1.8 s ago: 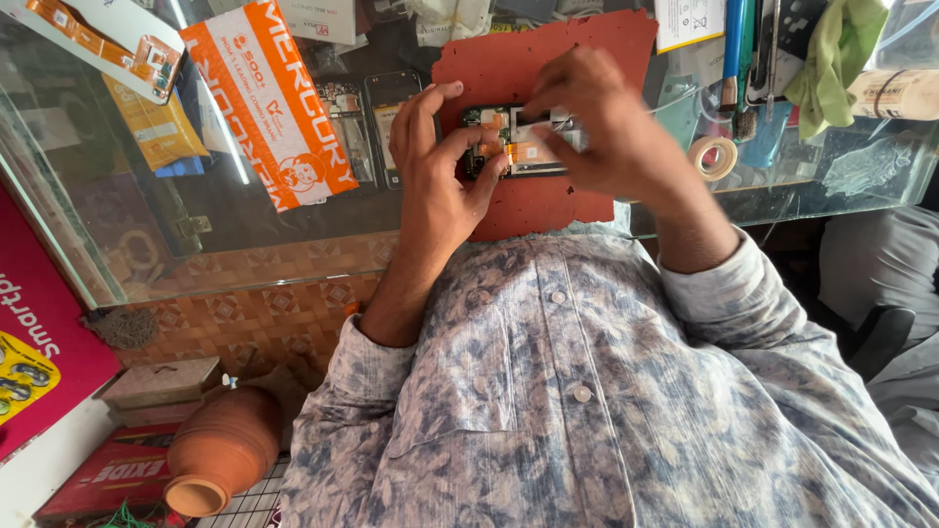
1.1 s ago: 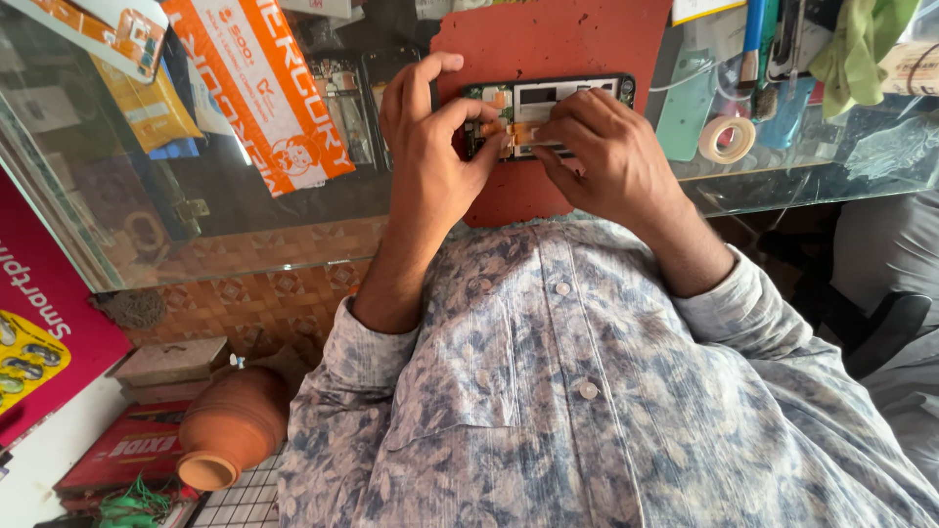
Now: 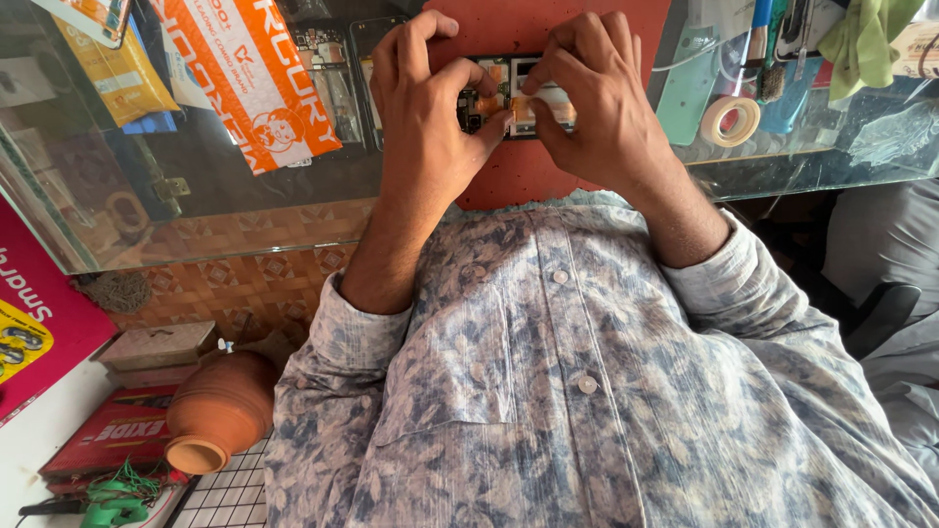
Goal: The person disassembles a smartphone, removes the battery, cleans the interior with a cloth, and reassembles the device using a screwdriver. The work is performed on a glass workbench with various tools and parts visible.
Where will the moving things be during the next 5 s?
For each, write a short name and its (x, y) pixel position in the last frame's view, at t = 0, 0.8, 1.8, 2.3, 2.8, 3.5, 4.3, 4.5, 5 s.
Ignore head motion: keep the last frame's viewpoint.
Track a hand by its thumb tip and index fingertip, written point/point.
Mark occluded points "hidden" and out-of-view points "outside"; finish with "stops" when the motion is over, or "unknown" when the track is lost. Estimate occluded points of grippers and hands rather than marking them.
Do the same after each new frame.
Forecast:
opened black smartphone: (540, 95) (538, 96) (559, 89) (562, 88) (558, 87) (560, 96) (551, 94) (551, 98) (547, 101)
orange flex cable: (534, 113) (532, 113) (549, 104) (554, 104) (550, 103) (542, 111) (535, 110) stops
left hand: (505, 121)/(481, 102) (506, 114)/(478, 97) (533, 136)/(518, 87) (532, 134)/(518, 87) (530, 135)/(519, 84) (516, 113)/(511, 97) (514, 118)/(485, 53) (511, 115)/(484, 40) (502, 115)/(482, 21)
right hand: (542, 109)/(540, 93) (538, 109)/(537, 100) (571, 101)/(575, 74) (582, 109)/(590, 98) (587, 129)/(595, 120) (553, 113)/(560, 79) (532, 113)/(544, 98) stops

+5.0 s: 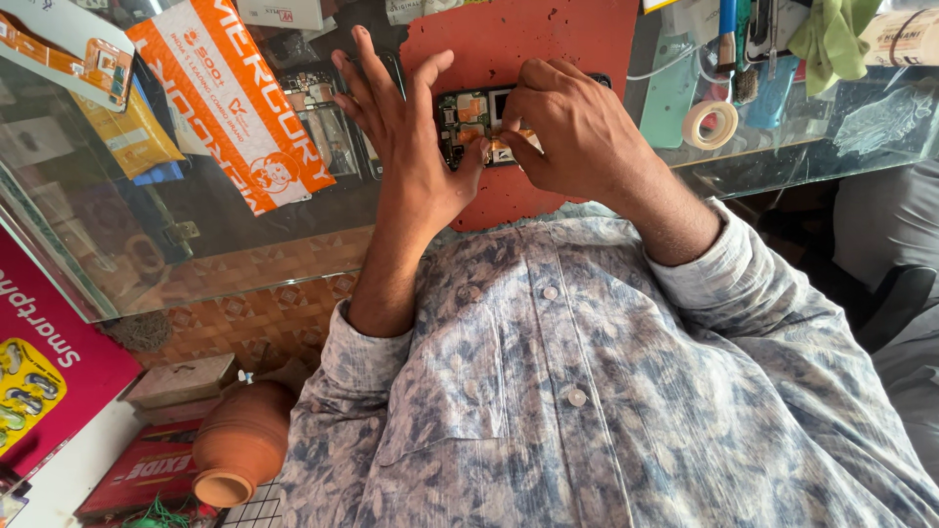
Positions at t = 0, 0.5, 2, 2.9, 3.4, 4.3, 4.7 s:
left hand: (481, 140)/(448, 58) (486, 139)/(454, 67) (480, 144)/(448, 70) (501, 140)/(440, 67) (491, 146)/(438, 76) (491, 140)/(436, 71) (488, 137)/(438, 76)
right hand: (505, 141)/(520, 124) (518, 143)/(522, 126) (505, 143)/(506, 78) (489, 142)/(501, 100) (497, 139)/(506, 103) (500, 133)/(510, 119) (500, 138)/(505, 121)

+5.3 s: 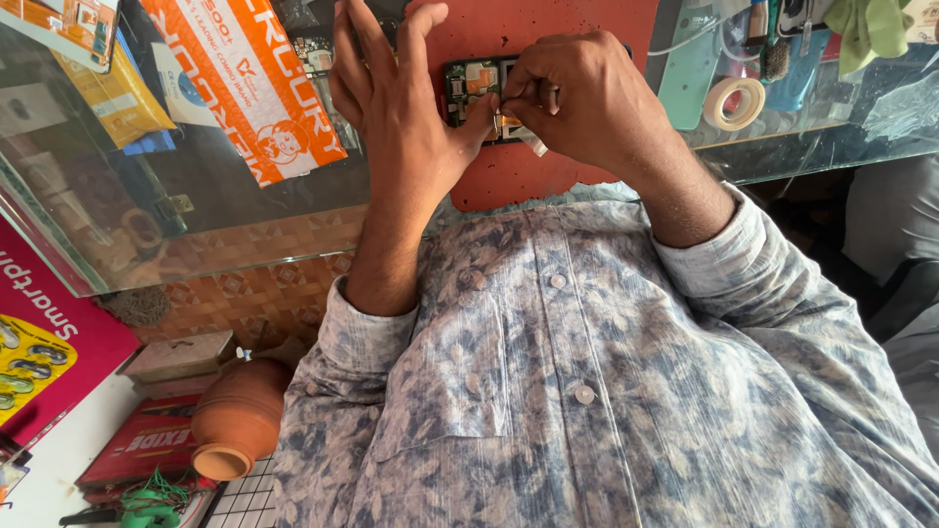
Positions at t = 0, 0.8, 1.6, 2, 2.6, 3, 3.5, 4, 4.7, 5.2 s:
opened black smartphone: (534, 97) (534, 95) (537, 91) (526, 97) (504, 94) (495, 90) (537, 75) (529, 73) stops
orange flex cable: (514, 119) (512, 114) (514, 111) (516, 111) (476, 112) (452, 104) (523, 95) (514, 94) (528, 94) (526, 94)
left hand: (482, 96)/(439, 20) (494, 102)/(443, 19) (504, 147)/(484, 73) (488, 142)/(468, 91) (463, 140)/(449, 85) (452, 147)/(438, 90) (502, 129)/(477, 64) (495, 135)/(483, 70) (487, 132)/(488, 83) (482, 132)/(487, 84)
right hand: (510, 108)/(521, 93) (513, 109)/(518, 91) (524, 90)/(523, 80) (547, 75)/(542, 73) (489, 147)/(475, 128) (481, 144)/(483, 132) (584, 163)/(578, 144) (556, 134)/(555, 104) (526, 150)/(519, 83) (517, 150)/(510, 87)

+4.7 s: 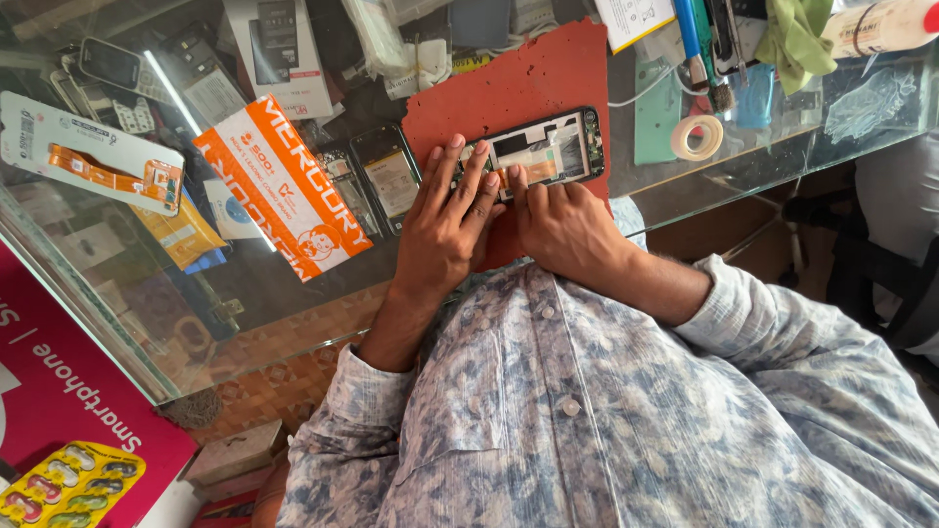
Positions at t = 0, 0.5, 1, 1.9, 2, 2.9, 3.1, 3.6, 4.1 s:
left hand: (500, 206)/(495, 170) (496, 206)/(494, 171) (503, 204)/(497, 168) (515, 188)/(487, 176) (515, 182)/(487, 176) (515, 174)/(486, 179) (515, 175)/(491, 168) (486, 172)/(480, 148) (474, 178)/(482, 152)
right hand: (536, 214)/(520, 164) (528, 215)/(513, 169) (521, 215)/(525, 208) (517, 158)/(523, 142) (515, 154)/(526, 142) (552, 115)/(565, 100) (565, 104)/(570, 88) (535, 200)/(541, 161) (525, 208)/(516, 174)

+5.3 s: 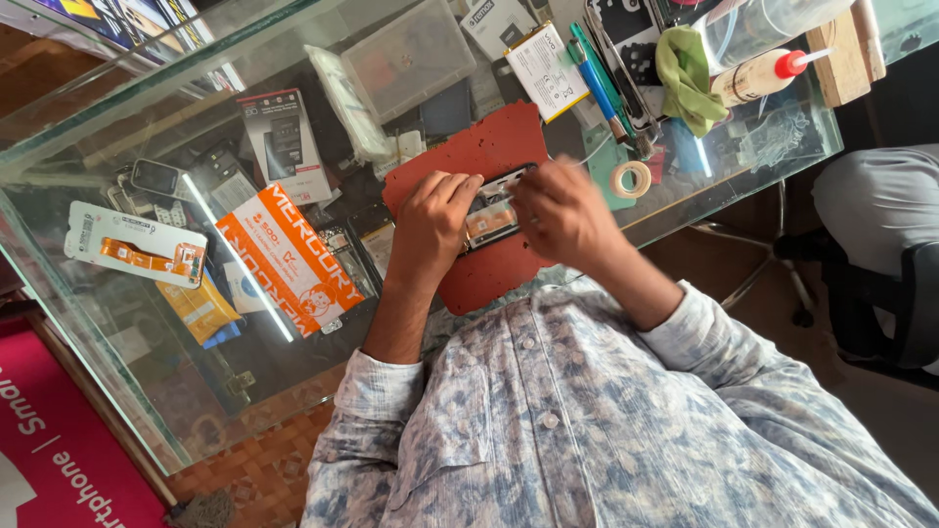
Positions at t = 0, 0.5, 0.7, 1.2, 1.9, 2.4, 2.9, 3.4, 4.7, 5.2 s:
opened black smartphone: (484, 213) (494, 208) (499, 200) (493, 207) (493, 214) (483, 213) (486, 217) (489, 218) (486, 214) (481, 214)
left hand: (466, 198)/(474, 174) (484, 191)/(485, 175) (479, 185)/(482, 173) (466, 191)/(479, 169) (506, 191)/(501, 177) (451, 187)/(437, 197) (456, 193)/(446, 199) (468, 195)/(451, 189) (454, 189)/(449, 194) (451, 200)/(447, 196)
right hand: (509, 216)/(506, 194) (520, 171)/(527, 160) (619, 154)/(620, 157) (792, 99)/(790, 97) (885, 148)/(890, 135) (568, 192)/(564, 189) (478, 199)/(486, 194) (477, 201)/(481, 192) (487, 219)/(487, 211) (484, 221)/(486, 212)

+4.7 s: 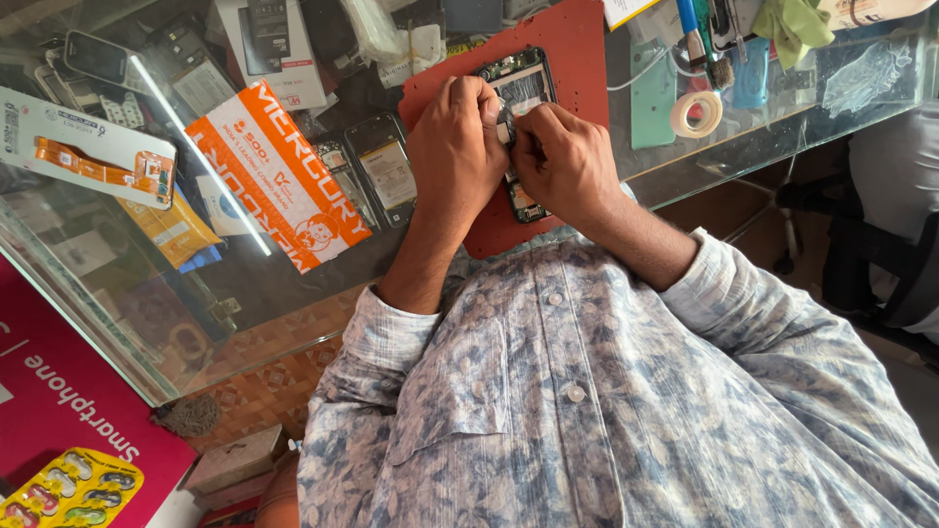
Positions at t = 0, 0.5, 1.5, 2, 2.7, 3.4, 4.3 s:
left hand: (490, 98)/(483, 104) (489, 113)/(485, 107) (503, 152)/(495, 145) (503, 157)/(491, 161) (493, 170)/(492, 157) (497, 175)/(500, 171) (508, 199)/(506, 186)
right hand: (524, 141)/(526, 131) (521, 143)/(526, 132) (530, 173)/(531, 162) (531, 171)/(533, 159) (524, 174)/(519, 151) (522, 178)/(518, 153) (530, 186)/(527, 172)

